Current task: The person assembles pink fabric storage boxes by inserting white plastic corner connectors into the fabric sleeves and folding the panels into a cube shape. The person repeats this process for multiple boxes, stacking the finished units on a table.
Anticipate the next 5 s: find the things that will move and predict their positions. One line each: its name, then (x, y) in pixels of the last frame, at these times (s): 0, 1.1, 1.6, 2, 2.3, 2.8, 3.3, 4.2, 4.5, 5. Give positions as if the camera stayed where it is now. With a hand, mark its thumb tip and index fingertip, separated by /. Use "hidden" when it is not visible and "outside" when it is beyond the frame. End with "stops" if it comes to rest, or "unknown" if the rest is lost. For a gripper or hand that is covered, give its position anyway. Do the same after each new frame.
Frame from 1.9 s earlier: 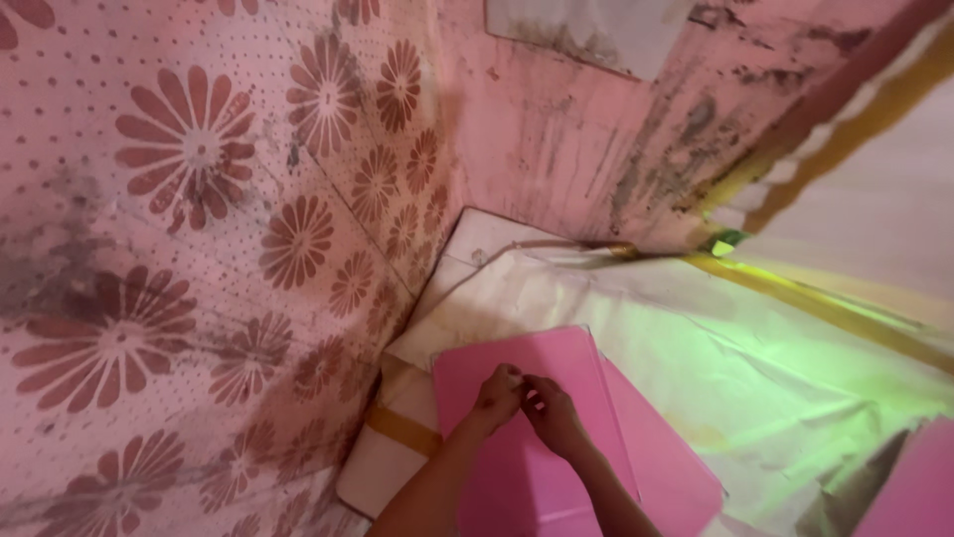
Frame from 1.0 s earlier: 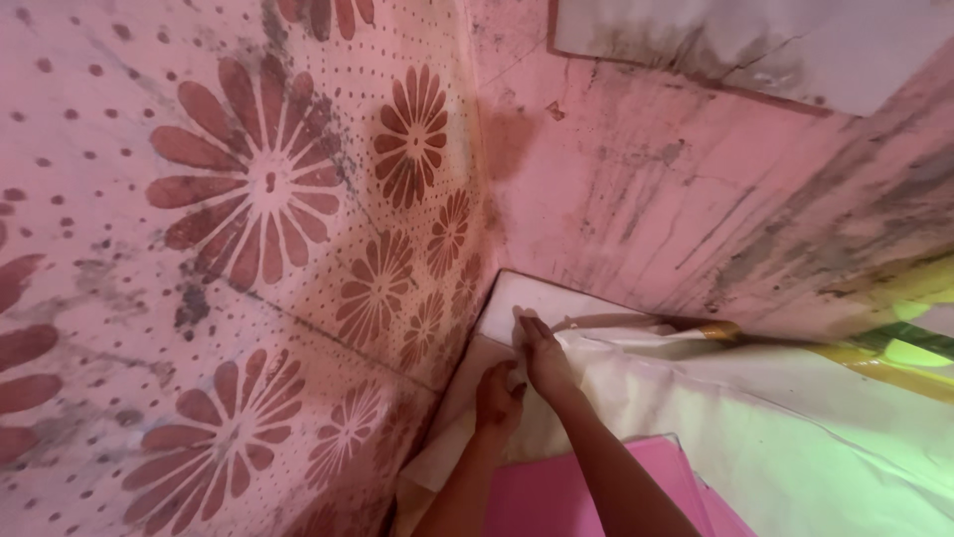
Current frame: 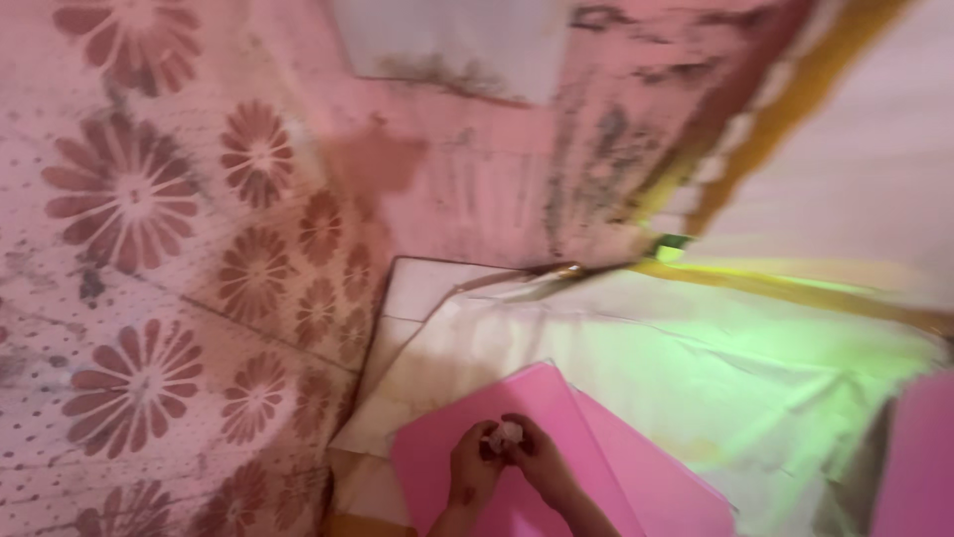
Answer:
pink square fabric panel: (514, 470) (514, 470) (514, 470) (514, 470) (514, 470) (514, 470) (517, 472) (590, 436) (783, 445) (940, 448)
white plastic corner connectors: (505, 436) outside outside outside outside outside hidden hidden hidden hidden
left hand: (505, 446)/(497, 429) outside outside outside outside outside outside/(497, 523) (515, 513)/(502, 501) (697, 473)/(677, 445) (689, 525)/(677, 507)
right hand: (506, 442)/(505, 418) outside outside outside outside outside (724, 533)/(737, 507) (728, 502)/(718, 486) outside outside

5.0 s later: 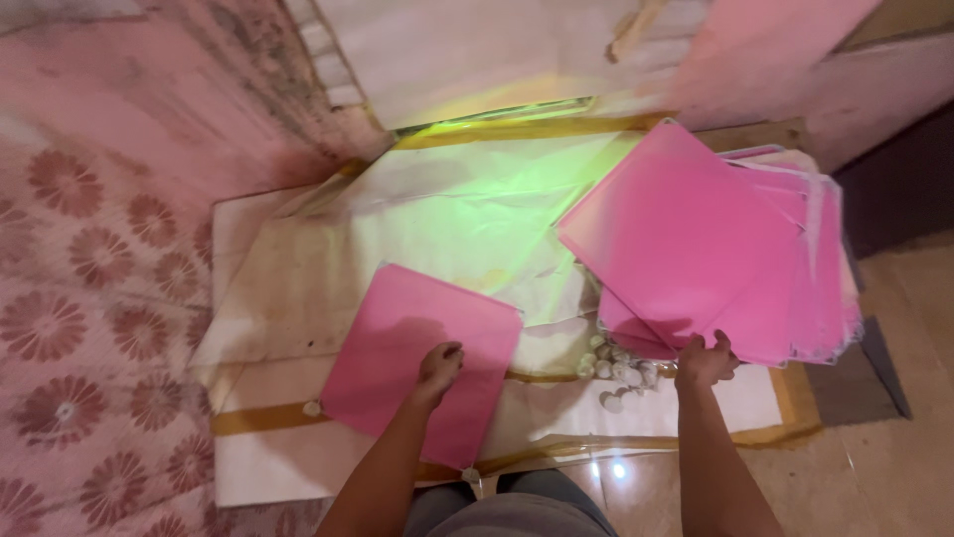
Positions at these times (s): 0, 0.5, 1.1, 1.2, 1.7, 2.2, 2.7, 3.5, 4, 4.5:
pink square fabric panel with corner connectors: (417, 365) (375, 350) (358, 346) (351, 340) (259, 320) (320, 387) (321, 456) (337, 411) (355, 312) (340, 292)
left hand: (463, 351)/(462, 343) (367, 395)/(351, 391) (362, 402)/(352, 410) (360, 397)/(352, 400) (342, 347)/(281, 348) (457, 294)/(462, 292) (426, 270)/(426, 262) (361, 262)/(360, 262) (292, 222)/(297, 209) (214, 233)/(242, 237)
right hand: (701, 333)/(712, 330) (479, 339)/(483, 318) (497, 316)/(508, 304) (489, 291)/(501, 289) (483, 256)/(482, 249) (516, 271)/(511, 257) (575, 296)/(574, 295) (574, 301)/(572, 324) (523, 335)/(511, 339) (518, 312)/(510, 329)

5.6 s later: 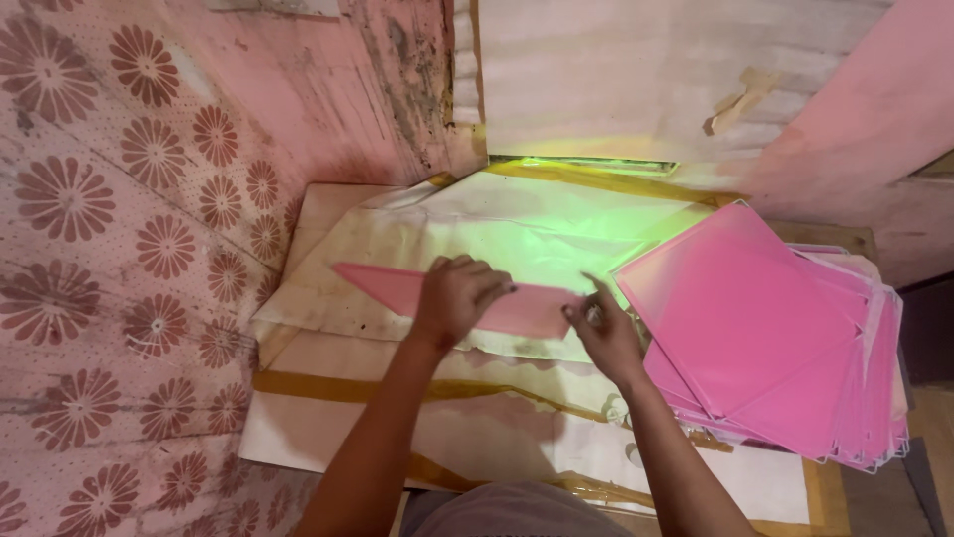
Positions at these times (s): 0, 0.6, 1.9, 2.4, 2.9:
pink square fabric panel with corner connectors: (474, 303) (482, 320) (434, 325) (450, 334) (447, 328)
left hand: (508, 285)/(503, 283) (405, 285)/(398, 271) (338, 296)/(343, 290) (356, 303)/(374, 294) (508, 329)/(506, 320)
right hand: (569, 315)/(585, 284) (592, 322)/(591, 313) (542, 332)/(551, 330) (558, 341)/(565, 339) (557, 338)/(562, 335)

